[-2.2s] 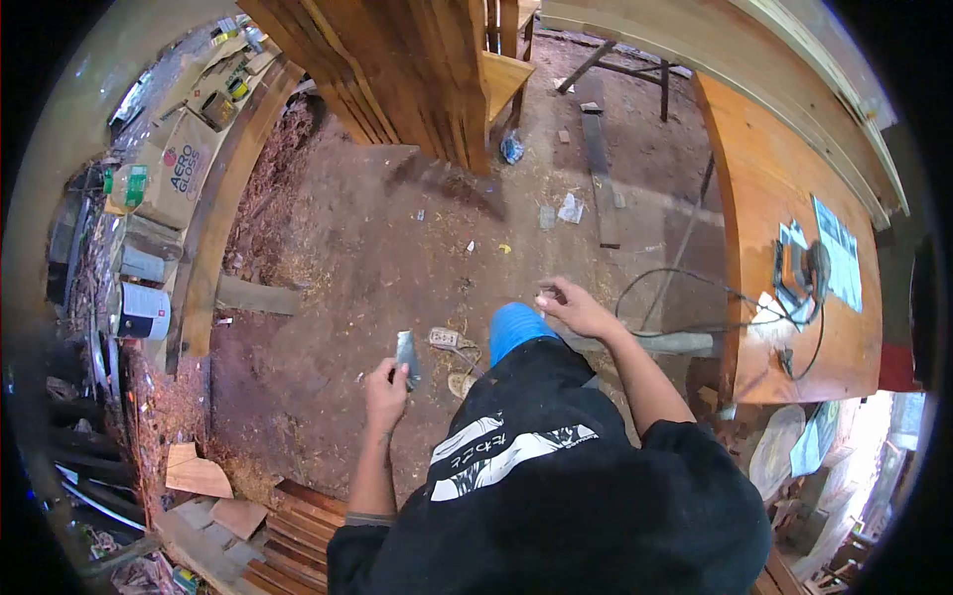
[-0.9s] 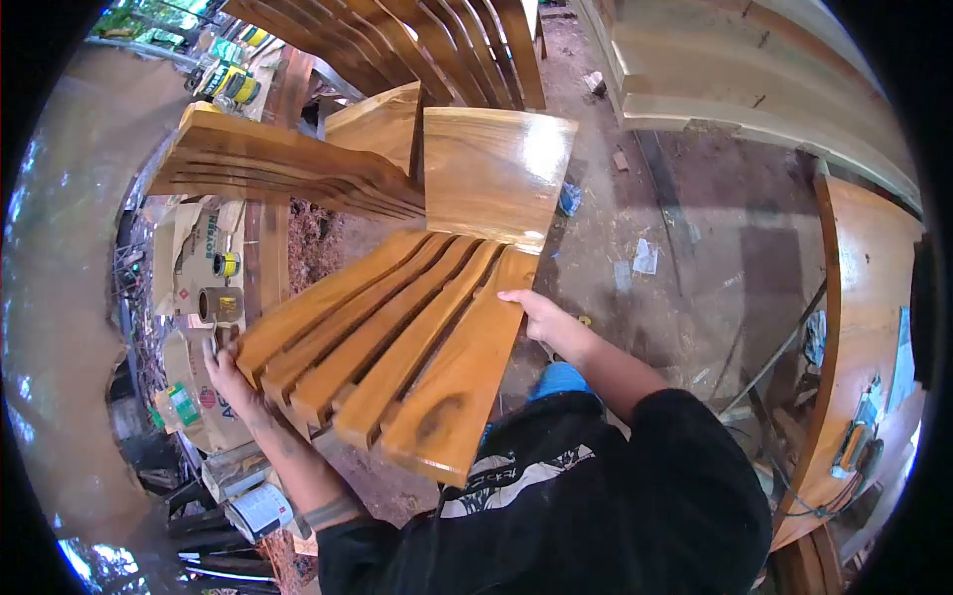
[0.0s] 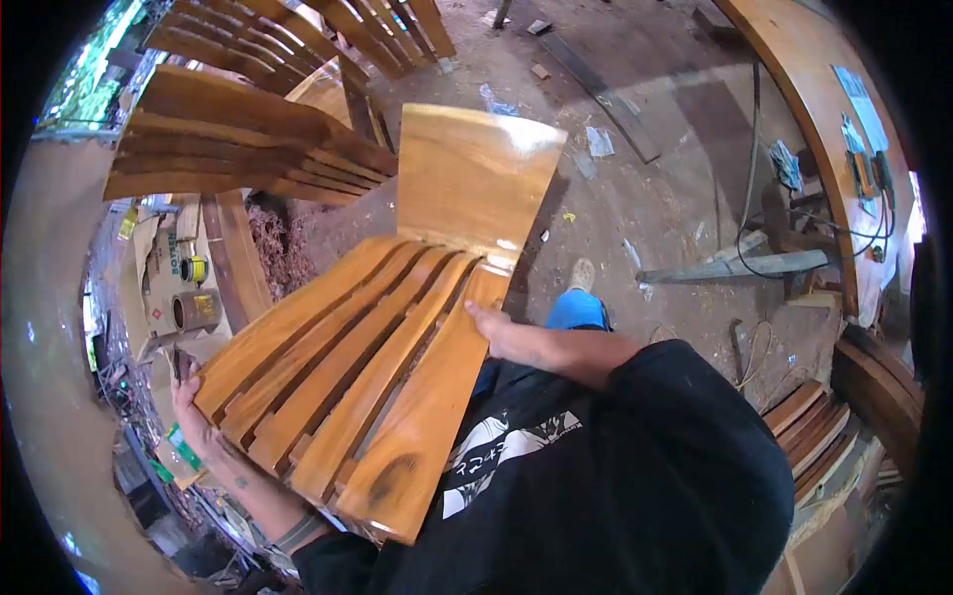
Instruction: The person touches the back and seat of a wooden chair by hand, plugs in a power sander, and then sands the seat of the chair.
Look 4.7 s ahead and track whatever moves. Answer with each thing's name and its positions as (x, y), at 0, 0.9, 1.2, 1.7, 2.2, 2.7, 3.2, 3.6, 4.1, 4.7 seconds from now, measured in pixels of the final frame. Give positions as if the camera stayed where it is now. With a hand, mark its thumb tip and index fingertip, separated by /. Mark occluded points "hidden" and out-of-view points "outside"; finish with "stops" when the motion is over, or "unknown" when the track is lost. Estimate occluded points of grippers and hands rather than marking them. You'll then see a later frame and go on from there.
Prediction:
wooden slat-back chair: (410, 297) (436, 254) (421, 262) (436, 265) (372, 242) (354, 216) (295, 195) (257, 251) (280, 330) (359, 309)
folded gray sandpaper: (182, 364) (149, 225) (190, 106) (203, 85) (203, 87) (206, 83) (207, 80) (204, 83) (171, 175) (156, 336)
left hand: (192, 382)/(180, 356) (141, 249)/(142, 235) (184, 122)/(193, 105) (193, 99)/(206, 82) (197, 106)/(212, 77) (193, 104)/(202, 77) (201, 97)/(204, 74) (202, 86)/(206, 66) (106, 230)/(129, 203) (175, 367)/(149, 321)
right hand: (468, 302)/(473, 317) (437, 303)/(444, 334) (401, 312)/(407, 342) (398, 319)/(430, 312) (290, 425)/(261, 365) (367, 226)/(391, 210) (311, 216)/(322, 172) (220, 287)/(234, 206) (383, 327)/(398, 298) (363, 398)/(342, 362)

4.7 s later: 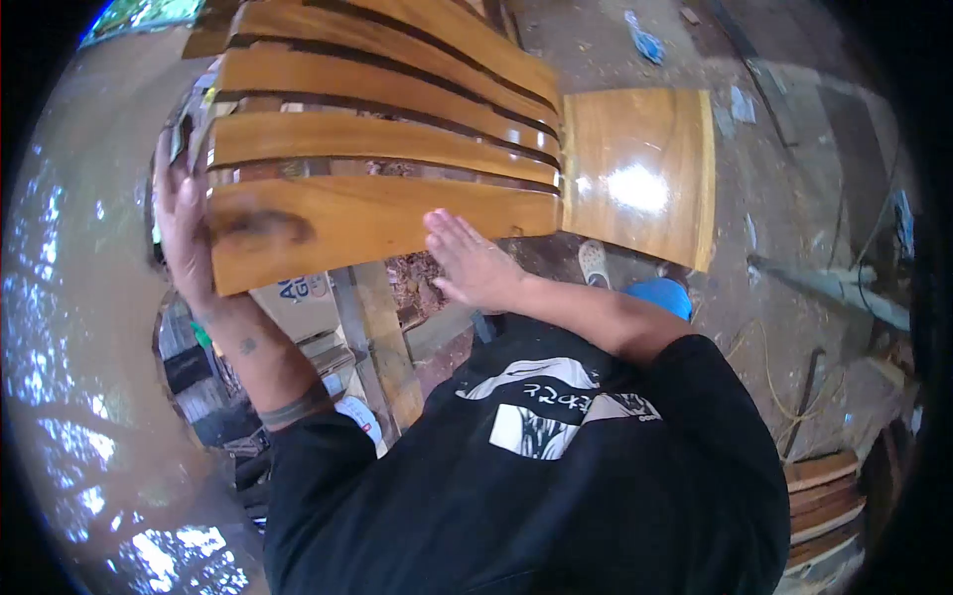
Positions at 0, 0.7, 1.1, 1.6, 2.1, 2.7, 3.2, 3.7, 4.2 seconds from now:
wooden slat-back chair: (469, 149) (524, 143) (527, 133) (524, 131) (531, 131) (527, 123) (526, 118) (519, 108) (426, 98)
folded gray sandpaper: (179, 141) (205, 105) (206, 99) (202, 105) (204, 105) (202, 100) (208, 94) (216, 88) (197, 95)
left hand: (187, 176)/(179, 129) (201, 146)/(202, 107) (197, 147)/(195, 103) (192, 155)/(192, 116) (194, 150)/(198, 109) (185, 155)/(189, 110) (188, 151)/(192, 111) (213, 140)/(201, 96) (208, 148)/(191, 93)
right hand: (439, 281)/(426, 226) (495, 257)/(515, 198) (469, 258)/(509, 194) (539, 197)/(559, 190) (481, 195)/(523, 181) (513, 198)/(547, 201) (527, 192)/(552, 202) (547, 193)/(552, 210) (397, 266)/(448, 198)

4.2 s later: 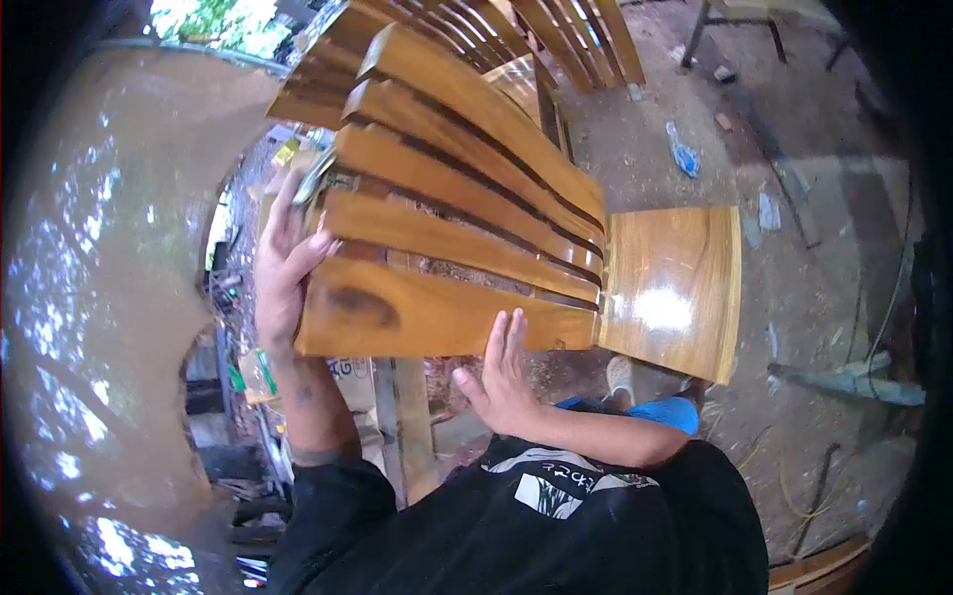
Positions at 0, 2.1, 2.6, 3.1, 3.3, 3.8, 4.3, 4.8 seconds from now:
wooden slat-back chair: (514, 238) hidden hidden hidden (566, 233) (549, 267) (556, 282) (560, 287)

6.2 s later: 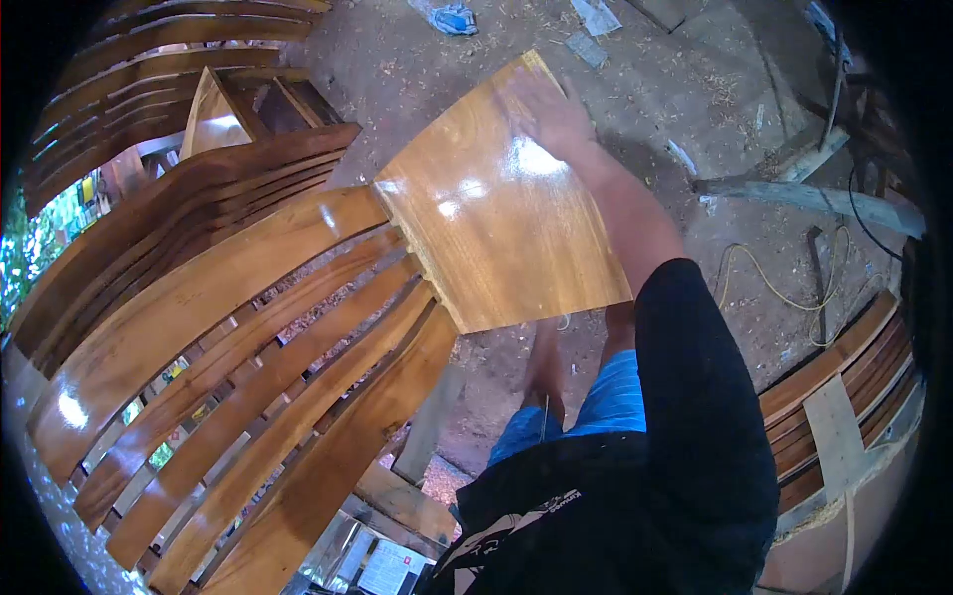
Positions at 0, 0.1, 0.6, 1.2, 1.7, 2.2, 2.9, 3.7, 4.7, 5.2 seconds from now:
wooden slat-back chair: (357, 297) (360, 304) (328, 304) (345, 271) stops
folded gray sandpaper: hidden hidden (135, 581) outside hidden outside (834, 368) hidden hidden hidden
left hand: (146, 523)/(128, 509) (145, 527)/(127, 512) (151, 577)/(123, 554) outside unknown
right hand: (518, 122)/(511, 87) (542, 121)/(544, 86) (690, 373)/(696, 365) (694, 373)/(688, 369) (733, 352)/(730, 353) (804, 313)/(800, 274) (860, 456)/(862, 431) unknown

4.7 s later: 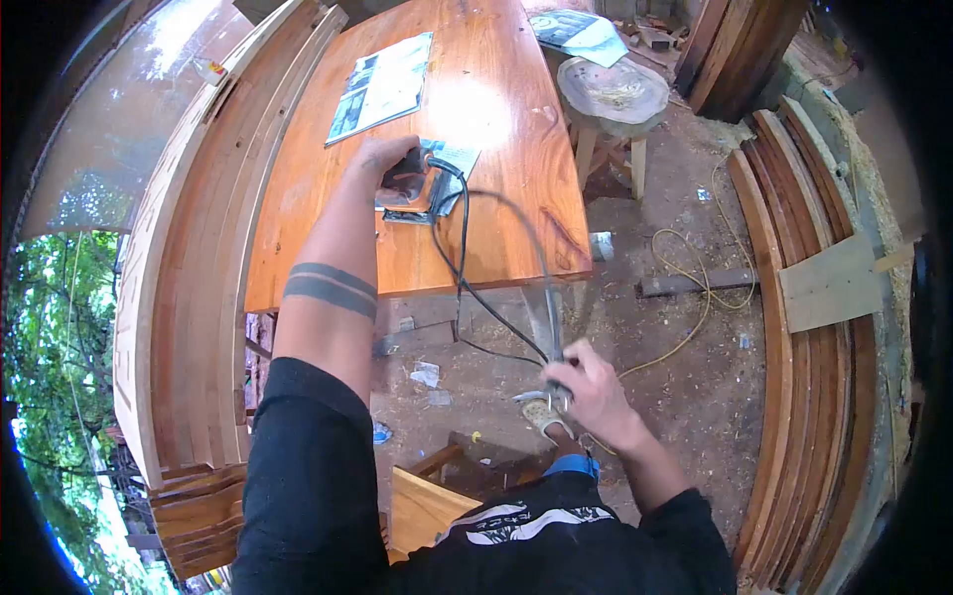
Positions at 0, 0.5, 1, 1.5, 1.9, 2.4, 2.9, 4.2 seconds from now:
orange and gray power sander: (405, 178) (322, 453) (409, 579) (446, 567) (451, 550) stops
left hand: (420, 141)/(412, 160) (325, 505)/(279, 457) (407, 589)/(384, 584) (449, 578)/(422, 572) (453, 558)/(432, 550) (444, 554)/(426, 552) stops
right hand: (552, 382)/(559, 370) (866, 491)/(863, 465) unknown

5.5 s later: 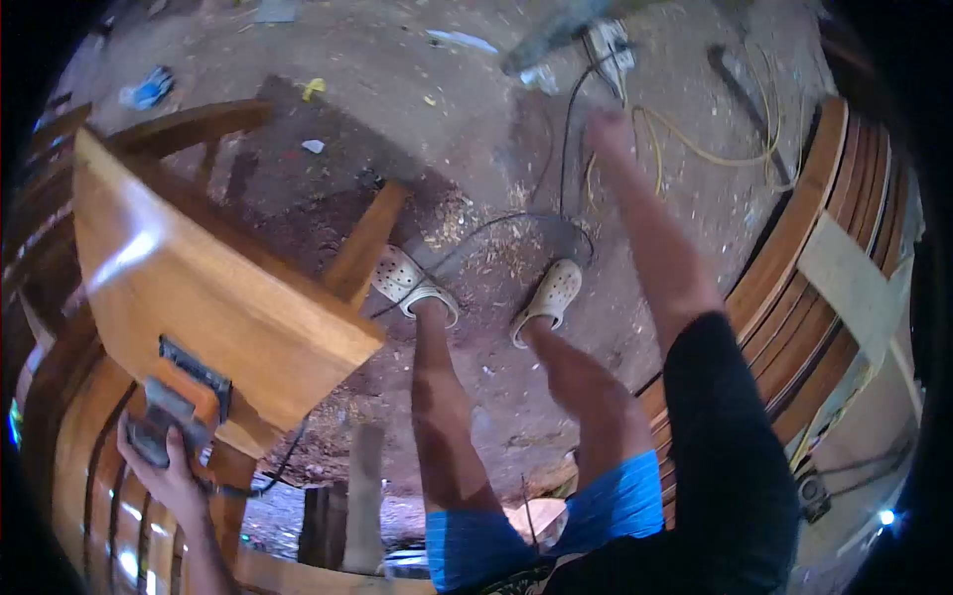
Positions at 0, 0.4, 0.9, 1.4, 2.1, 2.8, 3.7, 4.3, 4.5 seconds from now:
wooden slat-back chair: (194, 342) (194, 342) (224, 377) (246, 390) (247, 421) (241, 417) (241, 421) (242, 415) (251, 410)
orange and gray power sander: (179, 405) (156, 425) (142, 460) (120, 429) (96, 386) (90, 364) (35, 281) (60, 319) (59, 330)
left hand: (165, 429)/(125, 414) (165, 444)/(127, 428) (163, 479)/(132, 459) (133, 433)/(109, 423) (107, 391)/(88, 384) (103, 376)/(81, 358) (40, 277)/(28, 274) (71, 330)/(53, 319) (63, 329)/(50, 332)
right hand: (585, 113)/(595, 120) (437, 281)/(440, 271) (108, 170)/(148, 148) (111, 163)/(162, 137) (109, 153)/(157, 134) (125, 147)/(170, 143) (120, 146)/(172, 146) (118, 148)/(166, 146) (127, 146)/(173, 139)

